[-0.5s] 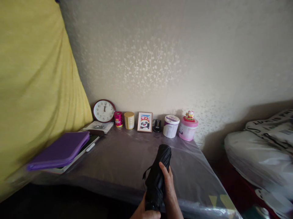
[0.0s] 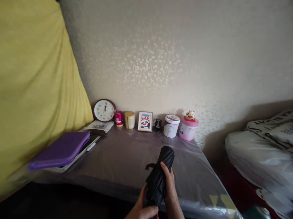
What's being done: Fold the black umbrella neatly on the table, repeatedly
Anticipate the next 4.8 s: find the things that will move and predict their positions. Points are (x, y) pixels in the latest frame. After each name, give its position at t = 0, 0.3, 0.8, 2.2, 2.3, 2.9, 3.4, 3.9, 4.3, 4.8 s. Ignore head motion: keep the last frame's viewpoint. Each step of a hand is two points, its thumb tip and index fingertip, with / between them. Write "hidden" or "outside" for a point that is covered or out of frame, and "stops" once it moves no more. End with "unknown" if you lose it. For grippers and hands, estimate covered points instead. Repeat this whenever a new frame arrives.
black folding umbrella: (160, 176) (159, 177) (155, 169) (153, 173) (152, 173) (153, 172) (152, 173) (155, 170) (154, 170) (149, 168)
left hand: (159, 211)/(154, 186) (157, 213)/(152, 184) (137, 193)/(145, 168) (136, 195)/(144, 173) (137, 195)/(144, 173) (140, 194)/(145, 173) (139, 196)/(148, 175) (135, 192)/(145, 172) (136, 189)/(142, 171) (131, 173)/(133, 165)
right hand: (162, 163)/(161, 162) (159, 164)/(162, 161) (158, 165)/(166, 158) (154, 166)/(152, 165) (154, 165)/(152, 166) (156, 159)/(152, 159) (154, 166)/(152, 165) (163, 166)/(162, 165) (183, 165)/(181, 165) (181, 168)/(179, 167)

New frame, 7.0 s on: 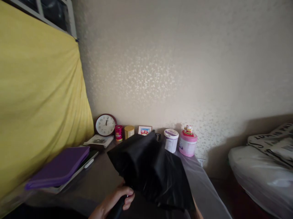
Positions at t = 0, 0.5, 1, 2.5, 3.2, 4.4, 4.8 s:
black folding umbrella: (151, 170) (152, 179) (151, 179) (158, 194) stops
left hand: (133, 191)/(130, 190) (135, 197)/(133, 196) (141, 203)/(140, 197) outside/(144, 190) outside/(145, 199) outside/(144, 194) outside/(143, 195)

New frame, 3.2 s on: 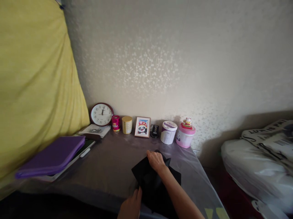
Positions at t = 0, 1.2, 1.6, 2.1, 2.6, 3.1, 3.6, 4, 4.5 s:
right hand: (150, 154)/(148, 155) (165, 180)/(162, 184) (148, 181)/(145, 172) (151, 159)/(151, 162) (162, 152)/(160, 155) (157, 152)/(155, 152) (156, 151)/(155, 152) (156, 152)/(156, 153) (154, 151)/(155, 155)

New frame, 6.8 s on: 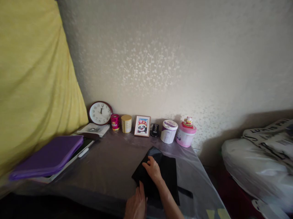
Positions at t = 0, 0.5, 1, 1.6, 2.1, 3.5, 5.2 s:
left hand: (141, 198)/(141, 183) (145, 199)/(151, 179) (141, 196)/(151, 179) (140, 196)/(148, 178) (137, 203)/(147, 177) (141, 199)/(145, 178) (140, 198)/(142, 179)
right hand: (145, 163)/(146, 157) (143, 166)/(139, 166) (144, 165)/(142, 167) (154, 150)/(153, 153) (176, 168)/(177, 167) (142, 163)/(142, 161) (149, 154)/(147, 152)

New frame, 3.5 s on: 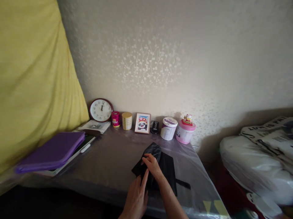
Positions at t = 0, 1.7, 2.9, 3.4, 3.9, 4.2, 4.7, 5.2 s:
left hand: (142, 191)/(146, 172) (141, 190)/(143, 173) (142, 187)/(142, 173) (142, 188)/(142, 173) (143, 186)/(143, 174) (142, 187)/(141, 175) (147, 187)/(153, 173) (140, 187)/(146, 171)
right hand: (143, 158)/(143, 156) (150, 150)/(148, 148) (175, 172)/(173, 171) (165, 163)/(166, 159) (146, 153)/(149, 148) (144, 156)/(146, 151) (144, 156)/(143, 153) (149, 165)/(144, 162)

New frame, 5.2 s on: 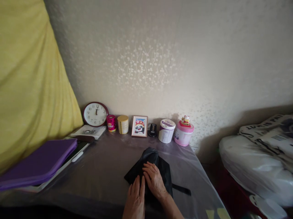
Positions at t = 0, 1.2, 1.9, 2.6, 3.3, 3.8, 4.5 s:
right hand: (146, 173)/(141, 169) (161, 156)/(159, 153) (169, 175)/(168, 172) (143, 160)/(145, 155) (139, 165)/(139, 159) (144, 169)/(141, 165) (166, 169)/(165, 164)

